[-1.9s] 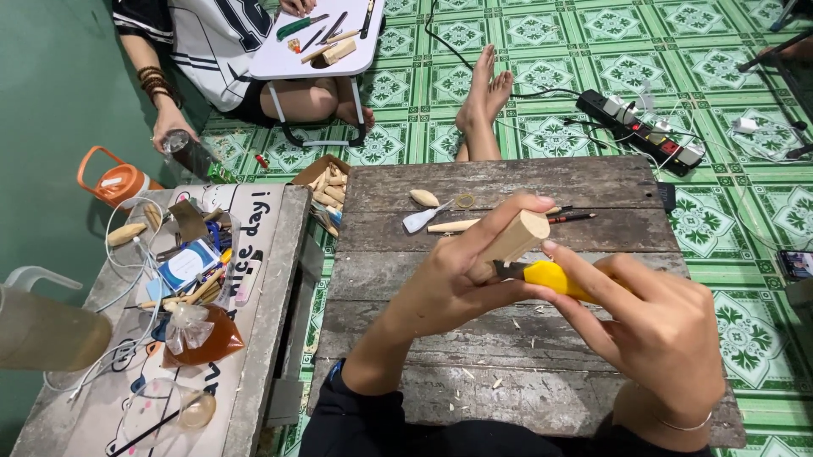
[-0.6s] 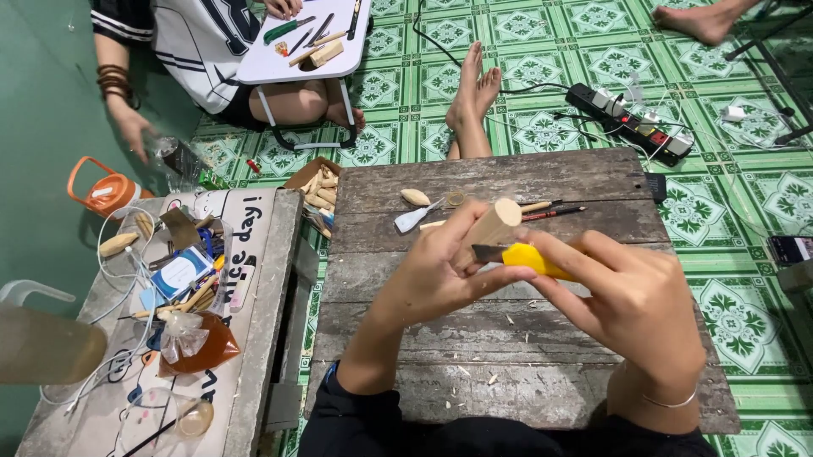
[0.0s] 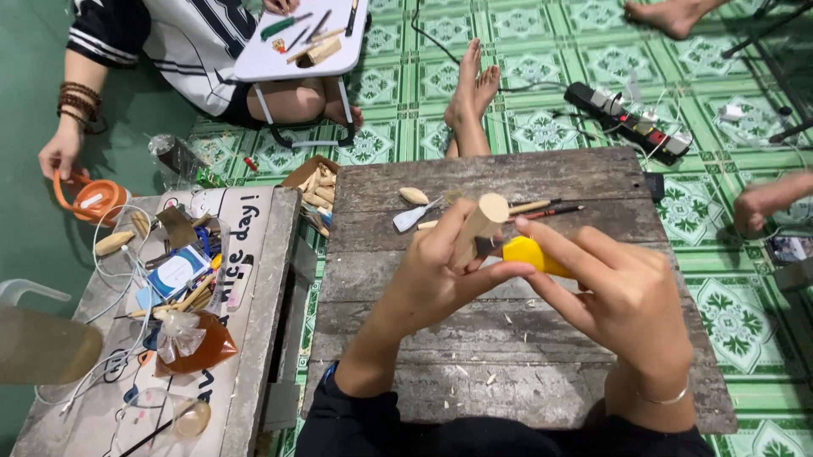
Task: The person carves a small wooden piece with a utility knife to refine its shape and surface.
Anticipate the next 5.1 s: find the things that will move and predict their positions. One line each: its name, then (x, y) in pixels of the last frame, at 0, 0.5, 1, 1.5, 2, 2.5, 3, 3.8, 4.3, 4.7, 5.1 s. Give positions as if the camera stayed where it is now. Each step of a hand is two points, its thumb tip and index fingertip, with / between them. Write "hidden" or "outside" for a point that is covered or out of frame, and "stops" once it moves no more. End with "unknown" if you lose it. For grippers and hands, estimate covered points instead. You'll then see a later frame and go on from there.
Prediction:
short wooden dowel: (479, 228) (493, 229) (486, 218) (481, 214) (494, 226) (498, 245) (498, 248) (490, 234) (479, 231) (497, 229) (473, 221)
yellow utility knife: (533, 255) (535, 260) (530, 248) (539, 231) (535, 257) (538, 268) (544, 278) (542, 254) (539, 243) (548, 247) (554, 218)
left hand: (523, 277)/(502, 223) (521, 284)/(505, 223) (511, 268)/(499, 225) (525, 249)/(514, 217) (530, 274)/(521, 218) (532, 291)/(521, 244) (529, 305)/(522, 240) (527, 276)/(517, 234) (530, 256)/(513, 230) (534, 265)/(523, 231) (520, 241)/(507, 212)
right hand: (526, 259)/(526, 215) (530, 270)/(535, 230) (530, 257)/(522, 212) (534, 243)/(538, 195) (534, 268)/(525, 222) (538, 284)/(532, 237) (540, 298)/(537, 256) (536, 262)/(541, 222) (531, 254)/(542, 211) (543, 261)/(543, 216) (537, 233)/(554, 184)

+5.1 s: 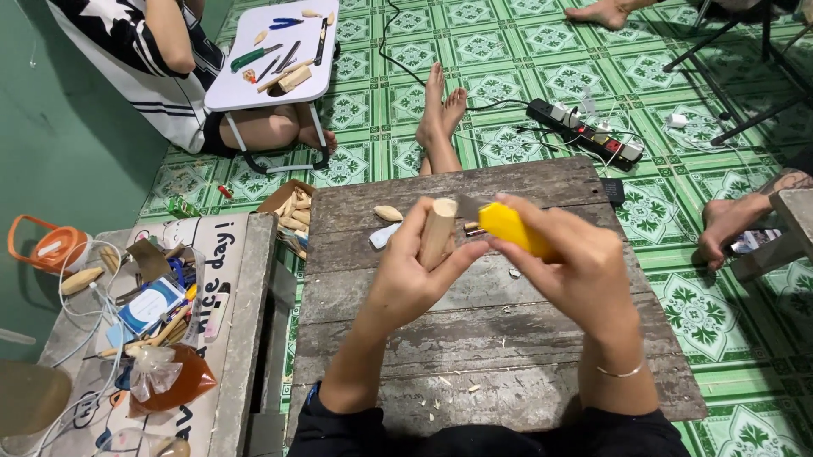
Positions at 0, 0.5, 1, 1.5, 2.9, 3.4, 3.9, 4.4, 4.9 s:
short wooden dowel: (436, 234) (451, 242) (447, 240) (453, 246) (448, 235) (463, 252) (462, 258) (466, 261) (447, 240)
yellow utility knife: (511, 226) (496, 267) (502, 258) (502, 265) (508, 252) (518, 283) (517, 290) (518, 292) (507, 267)
left hand: (480, 249)/(466, 223) (487, 284)/(479, 240) (490, 273)/(472, 236) (491, 285)/(478, 235) (485, 274)/(473, 222) (487, 307)/(487, 216) (484, 313)/(486, 227) (488, 311)/(489, 229) (478, 282)/(473, 202)
right hand: (497, 242)/(508, 195) (494, 280)/(481, 238) (499, 267)/(499, 219) (501, 274)/(491, 232) (504, 267)/(501, 221) (527, 311)/(497, 262) (524, 317)/(499, 278) (527, 318)/(501, 273) (513, 292)/(494, 256)

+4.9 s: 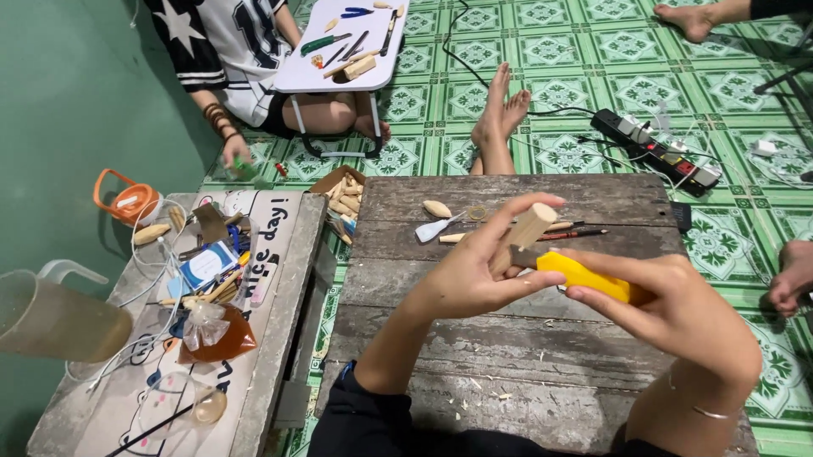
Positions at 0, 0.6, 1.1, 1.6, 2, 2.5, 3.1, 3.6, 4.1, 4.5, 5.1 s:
short wooden dowel: (523, 236) (524, 241) (526, 240) (523, 242) (528, 239) (532, 201) (518, 195) (536, 202) (537, 229) (506, 288) (490, 247)
yellow utility knife: (579, 274) (586, 271) (577, 281) (586, 273) (576, 281) (564, 232) (567, 209) (578, 233) (583, 261) (552, 313) (539, 263)
left hand: (552, 283)/(558, 201) (562, 284)/(562, 221) (558, 294)/(562, 199) (565, 286)/(558, 218) (560, 298)/(566, 204) (548, 240)/(557, 181) (548, 213)/(542, 173) (563, 240)/(559, 174) (552, 273)/(571, 208) (532, 327)/(540, 271) (530, 269)/(510, 249)
right hand: (582, 300)/(566, 261) (589, 297)/(578, 253) (579, 302)/(562, 265) (586, 296)/(579, 252) (578, 304)/(561, 268) (565, 247)/(567, 253) (566, 222)/(558, 210) (574, 246)/(559, 240) (585, 279)/(575, 244) (568, 330)/(548, 288) (544, 277)/(532, 250)

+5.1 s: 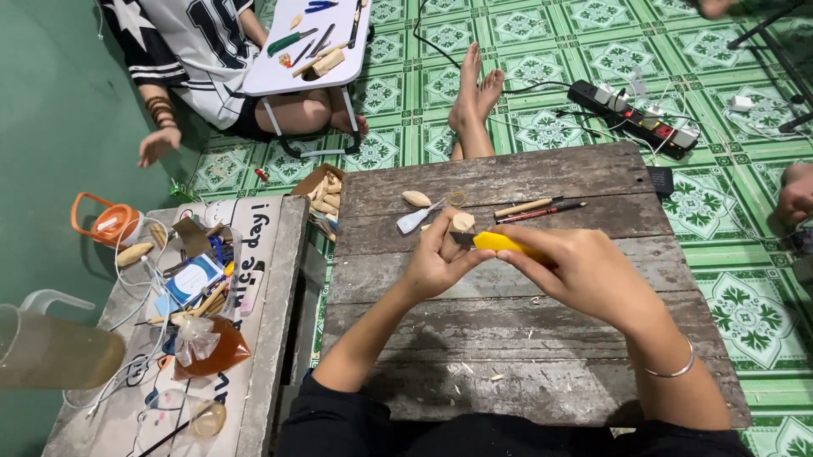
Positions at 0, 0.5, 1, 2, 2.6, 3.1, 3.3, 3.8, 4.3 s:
short wooden dowel: (456, 235) (465, 233) (459, 229) (462, 226) (457, 227) (448, 227) (442, 220) (462, 225) (463, 219)
yellow utility knife: (503, 245) (509, 249) (508, 245) (505, 240) (510, 220) (546, 214) (526, 229) (497, 258) (505, 235)
left hand: (497, 252)/(476, 235) (499, 266)/(475, 255) (492, 260)/(485, 233) (489, 253)/(476, 238) (490, 232)/(479, 233) (445, 209)/(473, 195) (433, 198)/(464, 175) (487, 274)/(471, 188) (480, 243)/(466, 187)
right hand: (509, 259)/(496, 233) (514, 262)/(502, 242) (516, 263)/(509, 237) (510, 253)/(501, 237) (507, 232)/(502, 219) (541, 223)/(543, 203) (521, 238)/(522, 216) (502, 267)/(494, 251) (509, 249)/(499, 231)

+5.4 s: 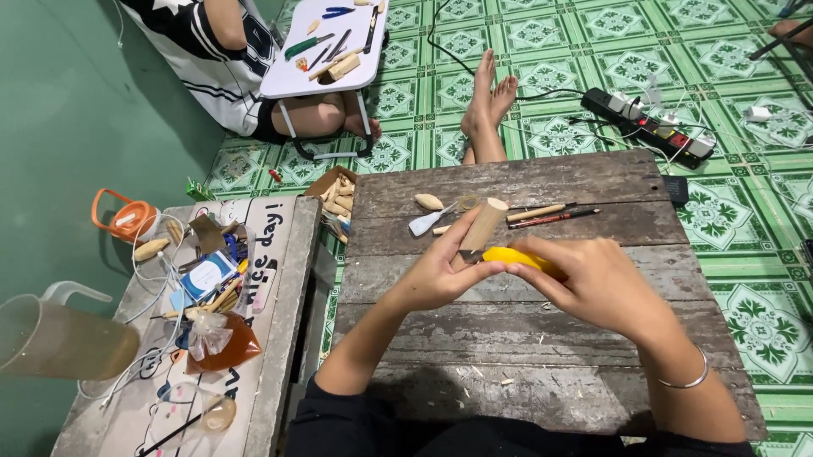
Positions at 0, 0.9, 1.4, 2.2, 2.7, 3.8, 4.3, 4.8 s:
short wooden dowel: (481, 226) (471, 228) (472, 235) (461, 225) (460, 228) (473, 232) (464, 229) (463, 232)
left hand: (499, 273)/(494, 205) (494, 263)/(480, 196) (499, 262)/(493, 215) (489, 246)/(470, 193) (493, 250)/(474, 195) (494, 267)/(483, 186) (491, 256)/(481, 180) (491, 256)/(479, 191)
right hand: (519, 271)/(508, 255) (519, 269)/(509, 251) (521, 263)/(513, 245) (510, 256)/(506, 236) (509, 257)/(503, 234) (509, 269)/(497, 255) (509, 269)/(495, 252) (501, 266)/(491, 250)

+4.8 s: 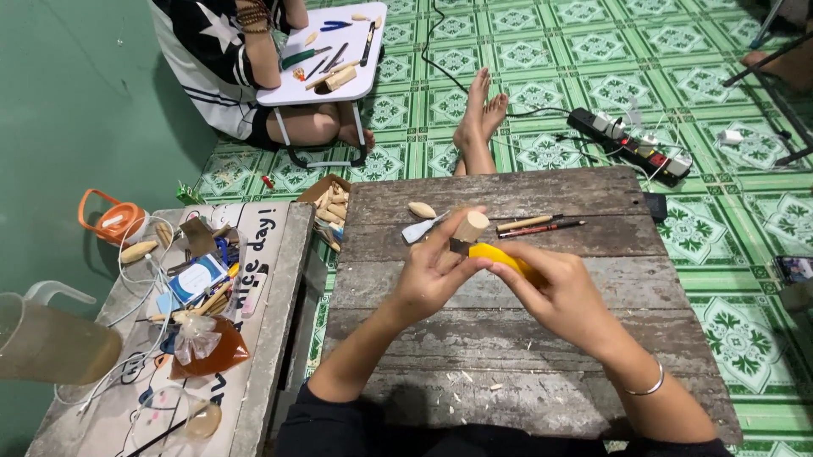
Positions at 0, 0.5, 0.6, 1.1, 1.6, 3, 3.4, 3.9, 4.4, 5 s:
yellow utility knife: (499, 259) (496, 259) (499, 255) (501, 261) (496, 248) (523, 255) (501, 272) (499, 267) (507, 267) (495, 272)
left hand: (488, 261)/(479, 198) (483, 259)/(477, 194) (485, 257)/(477, 197) (490, 268)/(482, 203) (487, 252)/(470, 197) (484, 277)/(475, 203) (490, 282)/(484, 207) (487, 269)/(476, 198) (470, 268)/(462, 194) (475, 276)/(473, 198)
right hand: (497, 271)/(488, 255) (495, 268)/(485, 254) (495, 264)/(485, 249) (499, 269)/(489, 255) (490, 262)/(480, 245) (519, 260)/(504, 249) (500, 279)/(487, 278) (496, 275)/(486, 267) (474, 433)/(441, 408) (499, 280)/(486, 273)

